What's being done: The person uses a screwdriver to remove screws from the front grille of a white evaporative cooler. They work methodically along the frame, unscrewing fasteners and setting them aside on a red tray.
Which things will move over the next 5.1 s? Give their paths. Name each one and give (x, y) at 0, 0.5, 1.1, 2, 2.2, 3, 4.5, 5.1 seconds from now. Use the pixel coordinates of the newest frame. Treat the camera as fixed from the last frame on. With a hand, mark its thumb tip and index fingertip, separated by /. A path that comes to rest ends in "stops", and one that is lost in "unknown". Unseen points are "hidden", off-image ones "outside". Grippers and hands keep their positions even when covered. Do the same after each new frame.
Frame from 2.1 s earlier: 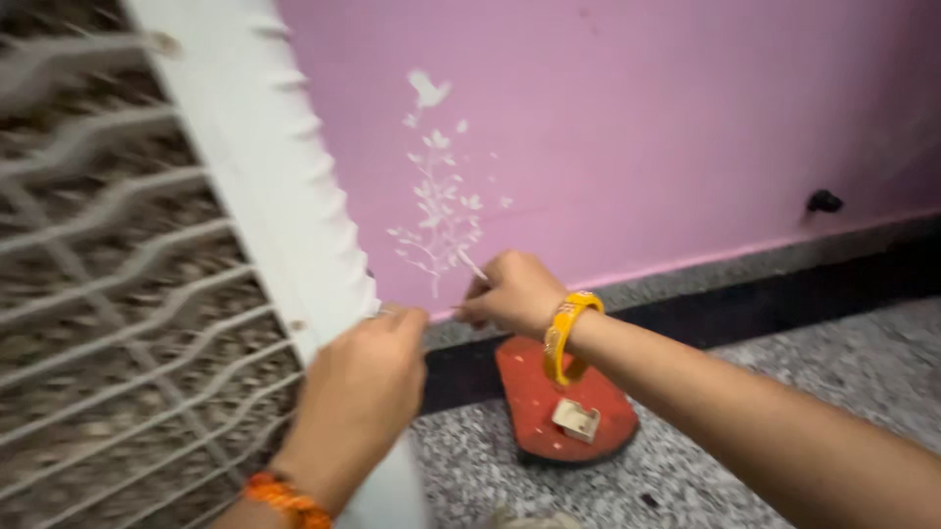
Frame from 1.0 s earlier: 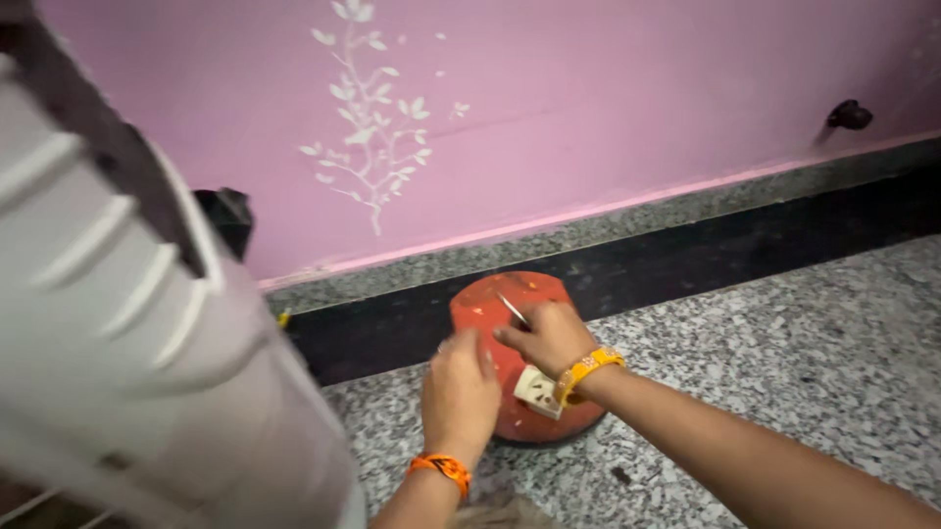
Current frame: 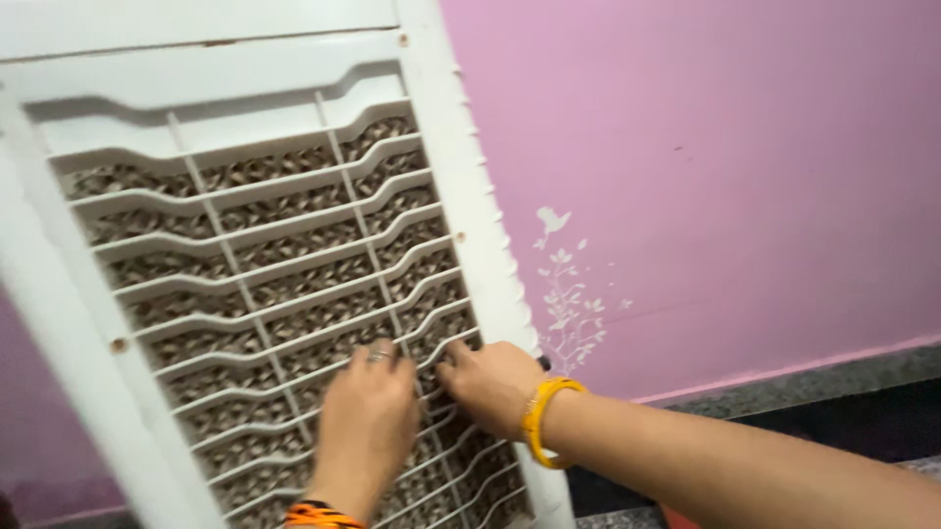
black-handled screwdriver: (538, 363) (542, 366) (542, 358) (548, 408) (550, 407) (554, 415) (546, 393) (546, 392)
left hand: (404, 386)/(402, 373) (404, 416)/(407, 403) (395, 415)/(399, 405) (446, 427)/(457, 398) (467, 423)/(474, 389) stops
right hand: (468, 391)/(460, 376) (480, 402)/(473, 392) (477, 402)/(470, 391) (509, 418)/(522, 417) (514, 418)/(522, 411) (512, 433)/(530, 430) (509, 411)/(523, 411) (509, 410)/(523, 410)

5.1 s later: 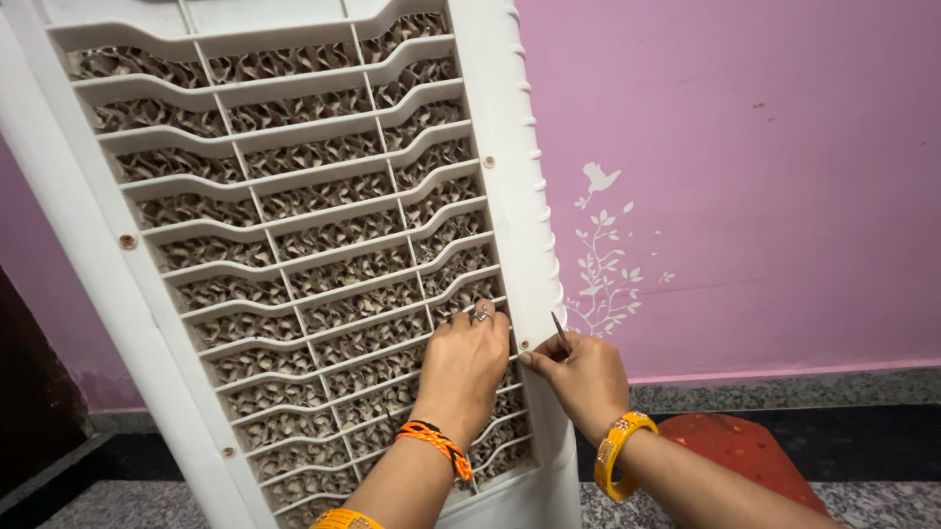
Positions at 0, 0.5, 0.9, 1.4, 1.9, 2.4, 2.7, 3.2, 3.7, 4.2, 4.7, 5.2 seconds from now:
left hand: (473, 362)/(488, 338) (476, 357)/(488, 339) (479, 355)/(489, 336) (481, 355)/(495, 336) (485, 356)/(499, 332) (484, 355)/(500, 328) (484, 355)/(500, 334) (483, 355)/(501, 333) (493, 351)/(503, 330) (489, 353)/(501, 331) (499, 362)/(527, 268) (501, 344)/(533, 271)

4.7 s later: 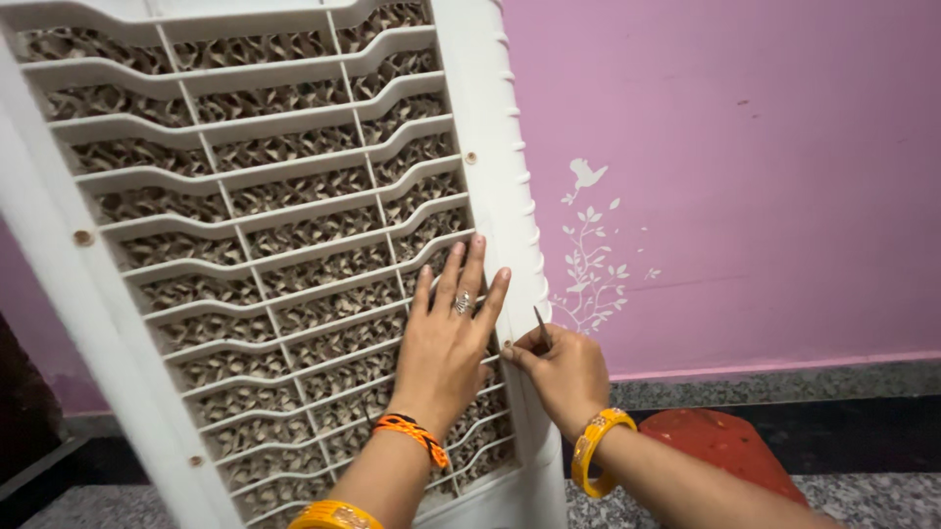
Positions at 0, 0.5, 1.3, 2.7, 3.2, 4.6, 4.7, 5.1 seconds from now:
black-handled screwdriver: (545, 336) (545, 336) (546, 334) (732, 507) (724, 438) hidden hidden hidden
left hand: (479, 363)/(507, 268) (481, 345)/(513, 271) (483, 342)/(513, 266) outside/(717, 520) (688, 450)/(685, 426) (479, 372)/(491, 356) stops
right hand: (506, 352)/(519, 352) (507, 353)/(520, 354) (508, 353)/(523, 353) (735, 518)/(740, 516) (705, 451)/(708, 454) (521, 461)/(522, 454) (514, 463)/(521, 427) (497, 461)/(506, 454)

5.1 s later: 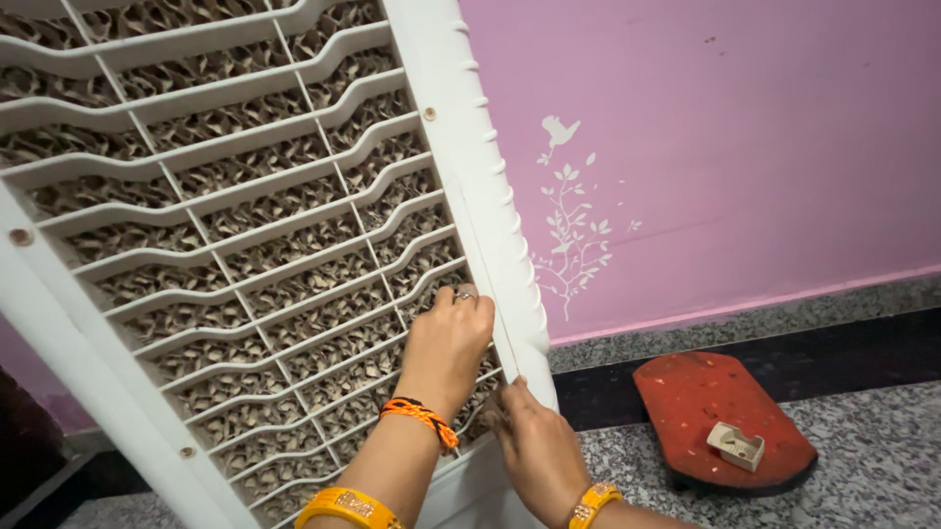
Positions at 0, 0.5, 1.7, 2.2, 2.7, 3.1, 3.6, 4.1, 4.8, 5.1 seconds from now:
left hand: (466, 332)/(475, 320) (472, 328)/(476, 318) (506, 377)/(477, 307) (483, 378)/(486, 358) (492, 390)/(492, 381) (495, 386)/(496, 382) (501, 381)/(493, 379) (499, 372)/(496, 374) (487, 384)/(464, 302) (481, 381)/(462, 296)
right hand: (493, 418)/(501, 410) (495, 433)/(499, 413) (532, 416)/(530, 418) (525, 409)/(522, 408) (523, 433)/(523, 416) (519, 423)/(521, 413) (514, 419)/(516, 400) (527, 401)/(534, 403) (518, 405)/(521, 389) (525, 370)/(520, 346)

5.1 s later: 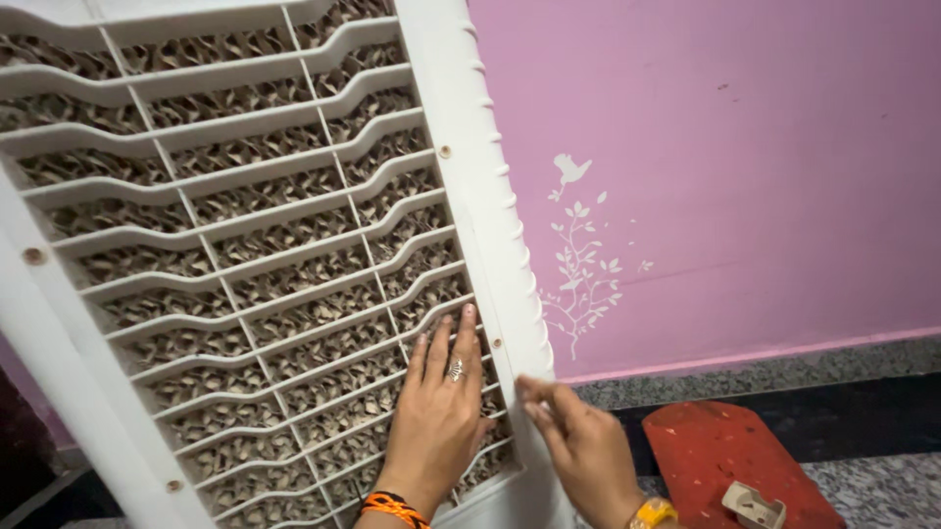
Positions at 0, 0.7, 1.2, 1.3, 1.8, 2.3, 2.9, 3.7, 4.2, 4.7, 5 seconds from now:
black-handled screwdriver: hidden (551, 346) (540, 343) (538, 344) (532, 344) (530, 337) (535, 337) (545, 330) (544, 356) (540, 315) (535, 314)
left hand: (486, 421)/(472, 330) (461, 371)/(472, 331) (464, 321)/(474, 267) (460, 322)/(474, 265) (447, 324)/(474, 262) (445, 320)/(471, 262) (447, 322)/(470, 263) (446, 318)/(471, 263) (442, 317)/(470, 267) (443, 317)/(471, 265) (451, 318)/(471, 262)
right hand: (534, 411)/(529, 385) (512, 349)/(508, 345) (509, 344)/(508, 344) (508, 345)/(510, 345) (501, 342)/(510, 342) (499, 342)/(507, 342) (501, 343)/(505, 344) (500, 339)/(507, 344) (505, 351)/(506, 342) (502, 341)/(508, 342) (501, 344)/(512, 346)

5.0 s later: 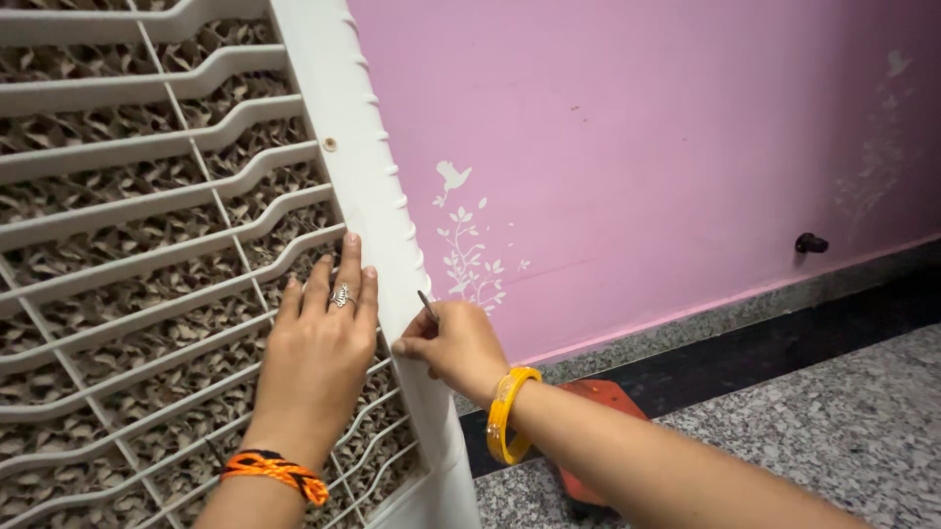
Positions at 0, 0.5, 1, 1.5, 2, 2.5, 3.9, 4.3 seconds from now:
black-handled screwdriver: (434, 314) (500, 413) (446, 358) stops
right hand: (401, 348)/(412, 349) (452, 421)/(469, 423) (448, 371)/(435, 353) (450, 373)/(439, 359) (452, 372)/(442, 363) (452, 370)/(444, 364) (440, 344)/(437, 354) (452, 368)/(443, 354)

